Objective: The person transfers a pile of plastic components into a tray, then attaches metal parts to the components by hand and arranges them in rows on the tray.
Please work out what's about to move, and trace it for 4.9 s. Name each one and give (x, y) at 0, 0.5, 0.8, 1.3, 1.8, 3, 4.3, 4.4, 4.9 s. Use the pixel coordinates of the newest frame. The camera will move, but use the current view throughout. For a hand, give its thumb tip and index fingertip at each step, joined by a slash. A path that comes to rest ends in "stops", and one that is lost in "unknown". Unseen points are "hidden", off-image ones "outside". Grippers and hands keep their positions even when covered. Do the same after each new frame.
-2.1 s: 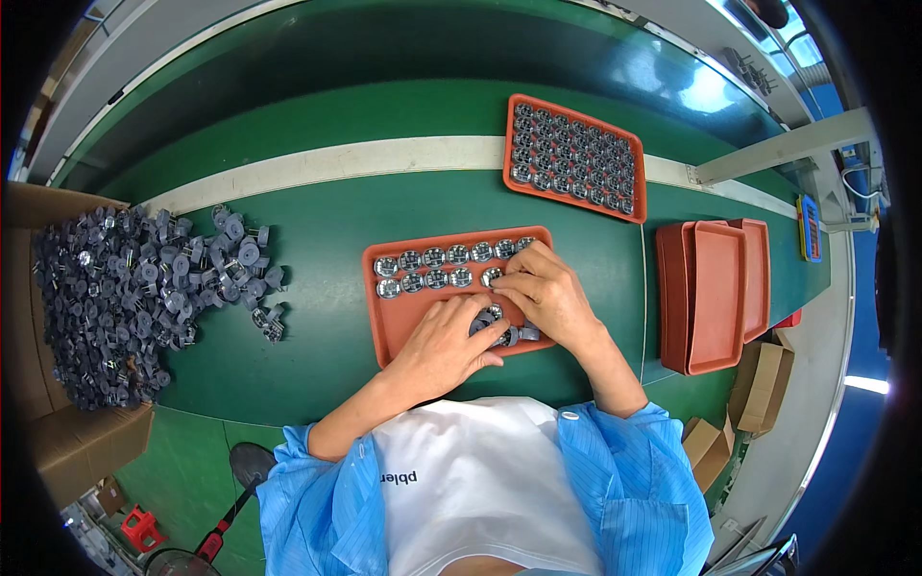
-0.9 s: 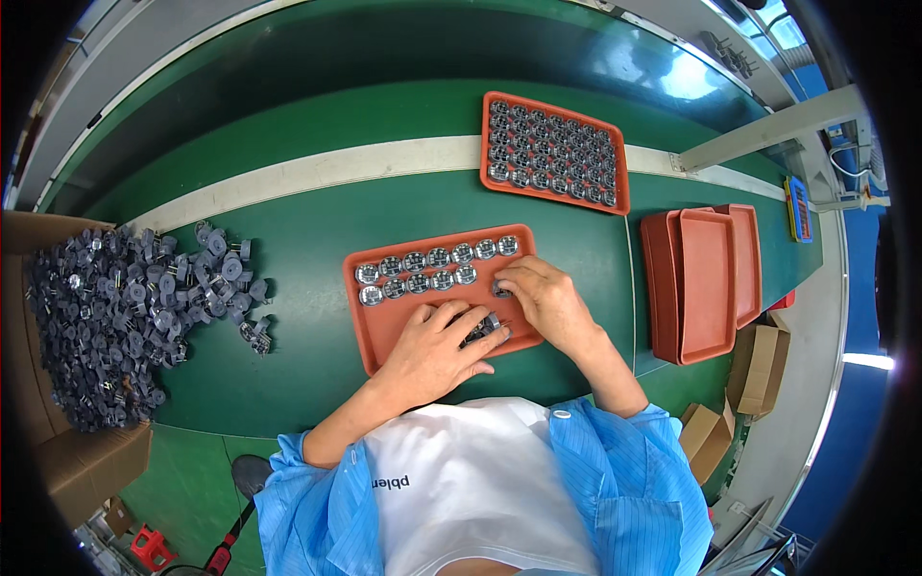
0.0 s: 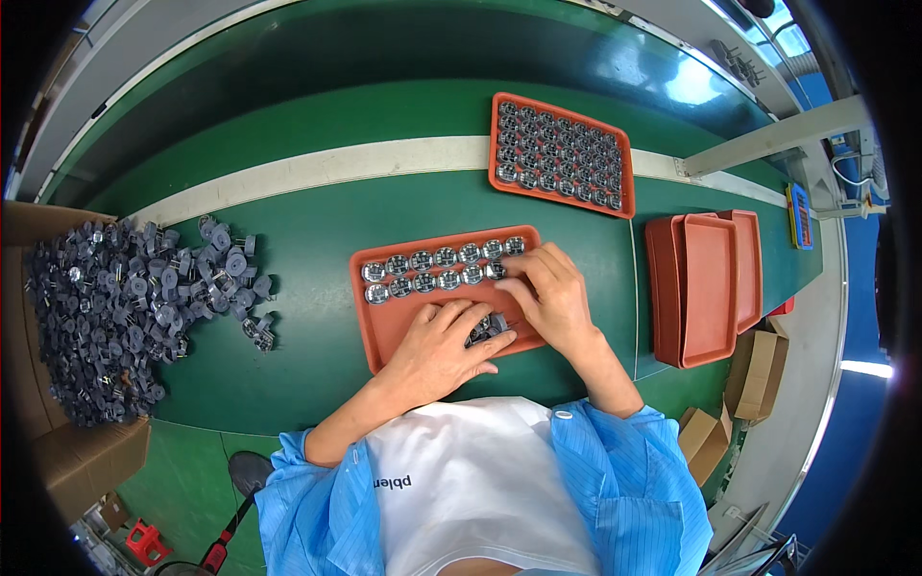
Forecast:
gray and metal round component: hidden (513, 302) (516, 292) (516, 298) (521, 300) (518, 266) stops
gray and metal round component: hidden hidden hidden hidden hidden hidden (445, 335) (444, 338) (396, 338)
gray and metal round component: hidden hidden hidden hidden hidden (459, 341) (469, 329) (468, 332) (435, 335)
left hand: (491, 371)/(511, 334) (491, 371)/(513, 336) (491, 371)/(513, 334) (489, 371)/(512, 333) (491, 371)/(513, 332) (438, 352)/(439, 322) (449, 343)/(443, 324) (449, 347)/(445, 325) (400, 357)/(397, 325)
right hand: (505, 283)/(509, 266) (515, 311)/(512, 295) (525, 312)/(517, 292) (533, 328)/(520, 304) (526, 321)/(522, 305) (454, 361)/(451, 329) (469, 339)/(462, 319) (470, 342)/(462, 321) (465, 345)/(444, 331)

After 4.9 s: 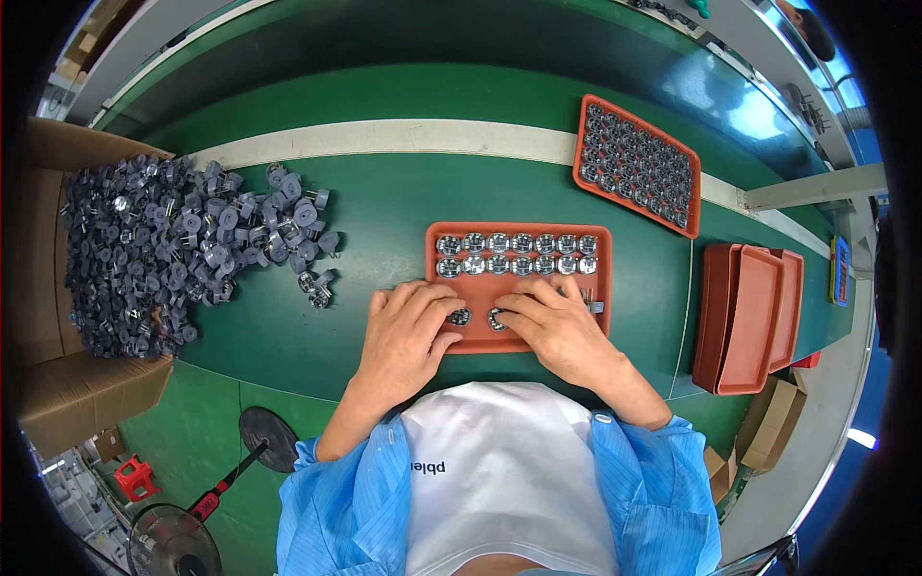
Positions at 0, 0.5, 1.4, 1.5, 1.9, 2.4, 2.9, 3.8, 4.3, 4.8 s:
gray and metal round component: (458, 315) (451, 307) (449, 293) stops
gray and metal round component: (497, 318) (484, 306) (479, 294) stops
gray and metal round component: hidden hidden hidden hidden hidden (553, 302) (543, 308) (494, 291) (500, 285) (502, 289)
left hand: (456, 335)/(461, 303) (459, 320)/(456, 303) (452, 311)/(453, 303) (451, 310)/(452, 302) (451, 309)/(450, 300) (534, 336)/(543, 304) (520, 343)/(530, 318) (504, 374)/(520, 337) (503, 366)/(510, 327) (516, 368)/(536, 325)
right hand: (523, 334)/(505, 317) (496, 321)/(495, 309) (491, 312)/(486, 299) (490, 311)/(485, 298) (518, 312)/(519, 292) (559, 315)/(556, 288) (548, 321)/(543, 297) (517, 309)/(513, 286) (521, 288)/(520, 278) (558, 325)/(554, 309)

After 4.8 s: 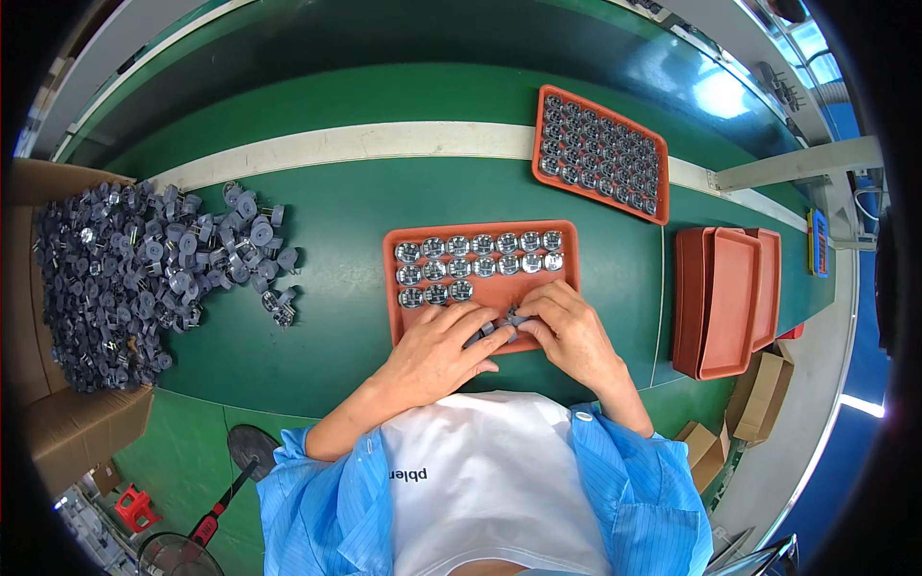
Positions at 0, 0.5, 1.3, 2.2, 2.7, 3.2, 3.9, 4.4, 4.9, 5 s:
gray and metal round component: (516, 315) (490, 292) (492, 300) stops
gray and metal round component: hidden hidden (503, 319) (508, 286) (516, 300) stops
gray and metal round component: hidden hidden hidden hidden hidden (537, 320) (550, 323) (547, 303) (537, 301) (537, 301)
left hand: (489, 370)/(505, 326) (483, 370)/(494, 329) (493, 358)/(497, 321) (479, 353)/(483, 324) (485, 357)/(493, 323) (490, 362)/(495, 330) (480, 356)/(487, 342) (473, 362)/(490, 331) (480, 361)/(501, 339) (480, 363)/(505, 348)
right hand: (527, 323)/(522, 308) (511, 318)/(494, 293) (514, 323)/(508, 308) (518, 303)/(518, 293) (503, 354)/(503, 330) (537, 348)/(538, 334) (539, 342)/(545, 326) (561, 319)/(557, 307) (535, 338)/(539, 318) (535, 352)/(534, 333)

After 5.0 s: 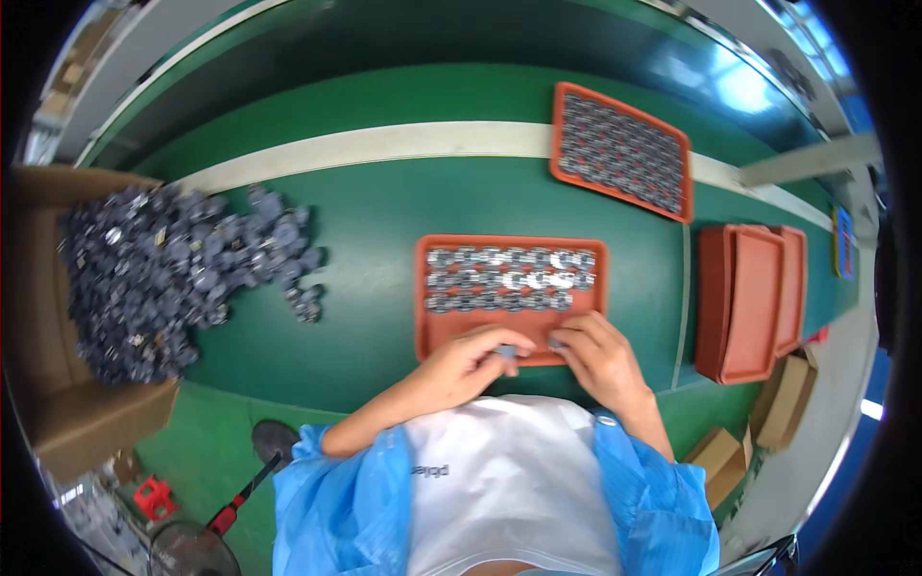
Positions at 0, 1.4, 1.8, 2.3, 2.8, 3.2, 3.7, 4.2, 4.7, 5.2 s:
gray and metal round component: (556, 343) (573, 330) (586, 300) (589, 290) stops
gray and metal round component: (506, 350) (497, 346) (503, 347) (464, 349) (457, 333) (455, 324) stops
heap of gray plastic components: (264, 246) (264, 246) (264, 246) (264, 246) (264, 246) (264, 246) (254, 236) (281, 244) (301, 241) (320, 246)
left hand: (504, 361)/(529, 347) (504, 359)/(515, 336) (504, 356)/(516, 339) (480, 365)/(458, 339) (446, 352)/(408, 335) (272, 327)/(244, 331) (223, 302)/(194, 299) (304, 264)/(262, 241) (344, 266)/(303, 236) (327, 268)/(305, 250)
right hand: (560, 353)/(559, 333) (581, 329)/(586, 323) (585, 307)/(590, 293) (482, 378)/(489, 355) (473, 335)/(459, 319) (469, 332)/(450, 317) (267, 241)/(248, 192) (261, 246)/(251, 210) (326, 239)/(317, 200) (487, 359)/(475, 326)

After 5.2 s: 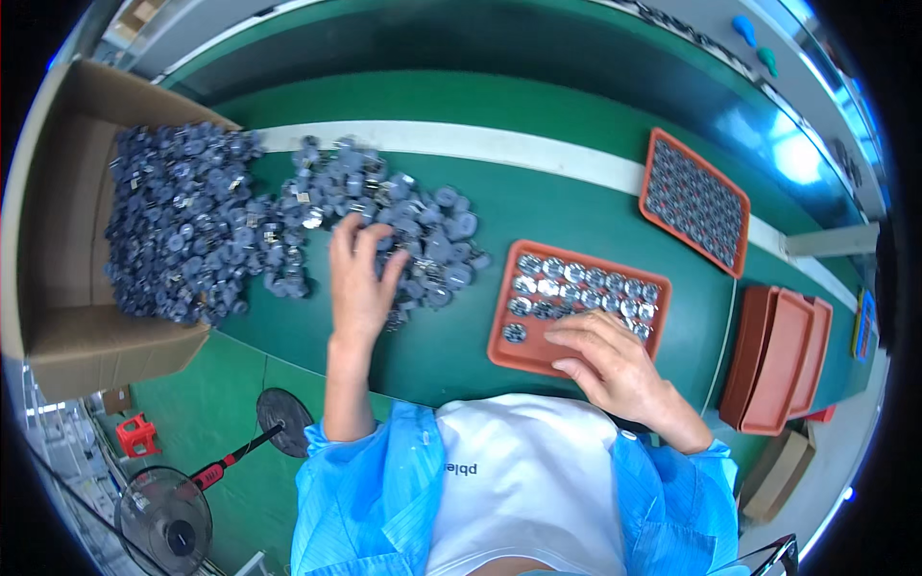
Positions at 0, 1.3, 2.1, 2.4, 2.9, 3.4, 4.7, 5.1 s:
orange plastic tray: (579, 311) (579, 311) (579, 311) (579, 311) (579, 311) (579, 311) (579, 311) (594, 276)
gray and metal round component: hidden hidden (538, 367) (539, 373) (544, 374) (566, 343) (532, 313) (532, 313)
gray and metal round component: hidden hidden (499, 368) (495, 371) (490, 362) (473, 351) (475, 341) (486, 313)
left hand: (401, 254)/(383, 231) (289, 234)/(309, 211) (512, 367)/(515, 363) (511, 379)/(516, 369) (518, 364)/(514, 348) (507, 356)/(480, 344) (502, 334)/(494, 347) (511, 306)/(502, 318)
right hand: (553, 369)/(551, 336) (577, 379)/(584, 357) (533, 392)/(531, 368) (540, 390)/(538, 373) (550, 383)/(545, 370) (575, 363)/(571, 343) (556, 369)/(575, 354) (566, 339)/(580, 328)

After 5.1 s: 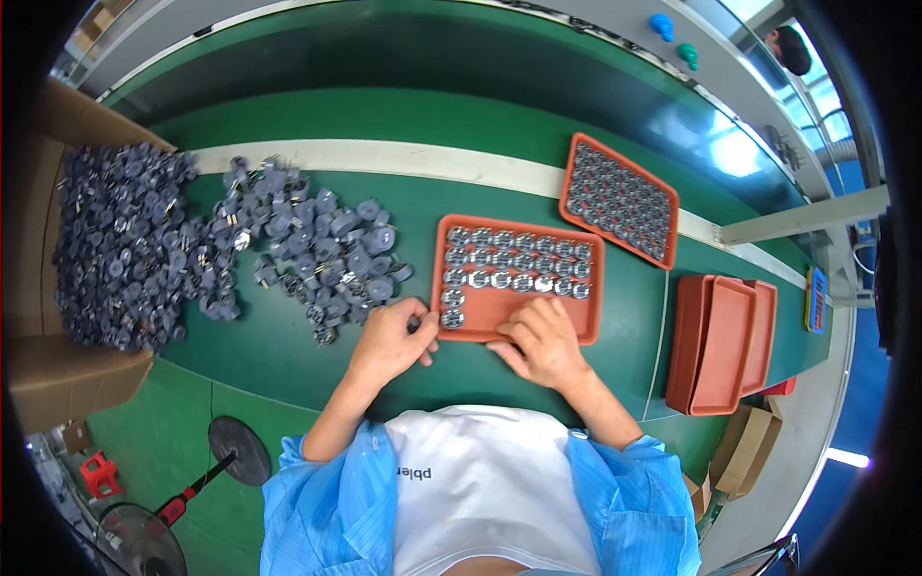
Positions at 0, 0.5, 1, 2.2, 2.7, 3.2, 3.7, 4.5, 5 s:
gray and metal round component: (413, 324) (394, 344) (465, 349) (467, 354) (480, 344) (483, 327) (475, 296) stops
gray and metal round component: hidden hidden hidden hidden (439, 373) (436, 360) (439, 350) (452, 383) (432, 390)
left hand: (437, 315)/(430, 327) (421, 342)/(404, 336) (472, 357)/(473, 329) (473, 365)/(483, 341) (457, 344)/(470, 340) (456, 371)/(456, 346) (452, 369)/(454, 311) (456, 397)/(479, 340) (439, 404)/(471, 350)
right hand: (494, 343)/(507, 331) (461, 349)/(464, 327) (472, 376)/(480, 330) (658, 287)/(666, 269) (476, 357)/(475, 328) (487, 327)/(485, 316) (477, 308)/(478, 297) (466, 394)/(446, 372) (475, 383)/(471, 366)

